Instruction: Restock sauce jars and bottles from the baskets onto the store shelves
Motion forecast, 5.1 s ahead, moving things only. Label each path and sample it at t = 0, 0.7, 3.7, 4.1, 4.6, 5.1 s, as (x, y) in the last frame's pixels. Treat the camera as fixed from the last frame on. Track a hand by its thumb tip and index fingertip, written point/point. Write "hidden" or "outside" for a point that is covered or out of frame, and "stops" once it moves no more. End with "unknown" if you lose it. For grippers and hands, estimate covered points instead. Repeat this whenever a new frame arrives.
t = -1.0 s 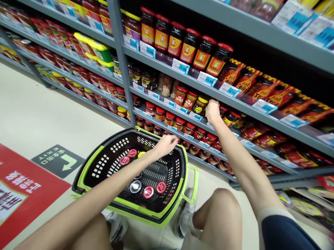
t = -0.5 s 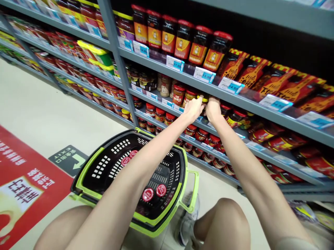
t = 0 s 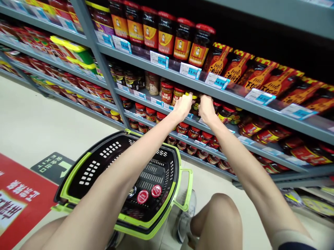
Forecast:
red-lidded pale sauce jar: (156, 191) (156, 191) hidden (159, 164) (153, 154) (157, 154)
left hand: (192, 101)/(192, 97) (192, 101)/(191, 97) (119, 170)/(119, 167) (155, 163)/(159, 159) (150, 143)/(162, 149) (154, 142)/(167, 149)
right hand: (194, 100)/(196, 99) (202, 104)/(199, 99) unknown

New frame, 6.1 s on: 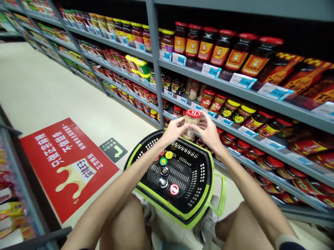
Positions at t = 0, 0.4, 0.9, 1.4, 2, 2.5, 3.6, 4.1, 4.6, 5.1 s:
red-lidded pale sauce jar: (192, 122) (189, 90) (191, 92) (197, 94) (194, 96) stops
red-lidded pale sauce jar: (174, 190) (174, 190) (174, 190) (174, 190) (174, 190) (174, 190) (174, 190) (174, 190) (175, 181) (177, 168)
left hand: (193, 124)/(192, 119) (188, 93)/(189, 84) (191, 90)/(192, 87) (197, 92)/(196, 95) (171, 86)/(178, 91) (175, 154)/(174, 161) (190, 169)/(192, 170) (188, 175)/(189, 176) (167, 167)/(169, 164) (156, 160)/(152, 161)
right hand: (191, 126)/(199, 110) (186, 95)/(191, 79) (187, 94)/(192, 84) (194, 93)/(203, 84) (191, 102)/(197, 88) (186, 145)/(185, 144) (185, 103)/(186, 102) (186, 108)/(189, 100) (182, 164)/(183, 163) unknown

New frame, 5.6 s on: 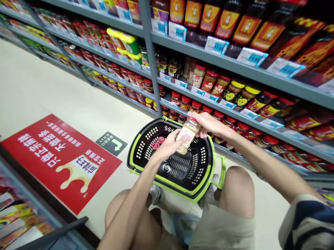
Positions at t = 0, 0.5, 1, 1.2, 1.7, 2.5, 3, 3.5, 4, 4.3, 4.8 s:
red-lidded pale sauce jar: (187, 135) (186, 131) (178, 66) (178, 62) (182, 70) stops
left hand: (187, 134)/(190, 134) (178, 125)/(190, 128) (181, 81)/(177, 67) (184, 69)/(180, 60) (186, 75)/(184, 68) unknown
right hand: (187, 115)/(191, 129) (197, 111)/(185, 106) (176, 72)/(175, 50) (178, 70)/(176, 52) (181, 75)/(181, 63) (183, 67)/(188, 61) (184, 70)/(191, 61) (184, 74)/(190, 60) (185, 102)/(188, 86) (185, 110)/(188, 96) (171, 165)/(165, 164)

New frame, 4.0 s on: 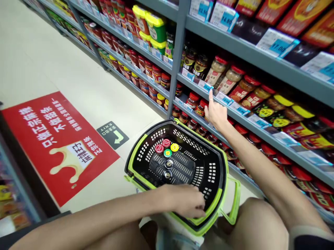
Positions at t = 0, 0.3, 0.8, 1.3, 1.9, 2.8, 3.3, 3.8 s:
black-lidded chili sauce jar: (168, 176) (168, 176) (168, 176) (185, 165) (217, 145) (206, 145) (208, 144) (235, 151)
left hand: (205, 219)/(201, 217) outside/(213, 245) (211, 246)/(208, 243) (195, 148)/(193, 154) (220, 143)/(225, 144) (213, 144)/(212, 138) (214, 147)/(210, 140) (262, 166)/(242, 146)
right hand: (206, 108)/(215, 91) (204, 118)/(212, 102) (172, 175)/(166, 172) unknown

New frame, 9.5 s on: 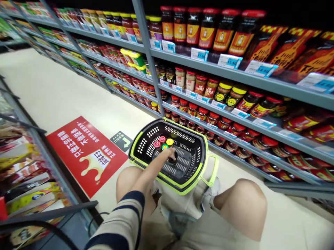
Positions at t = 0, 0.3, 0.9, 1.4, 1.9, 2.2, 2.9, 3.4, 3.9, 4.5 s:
black-lidded chili sauce jar: (173, 153) (179, 140) (203, 117) (184, 113) (207, 108) (278, 106) hidden hidden outside outside
left hand: (178, 156)/(176, 152) (178, 144)/(180, 133) (193, 113)/(196, 111) (175, 108)/(193, 112) (196, 107)/(209, 107) (266, 100)/(279, 101) unknown

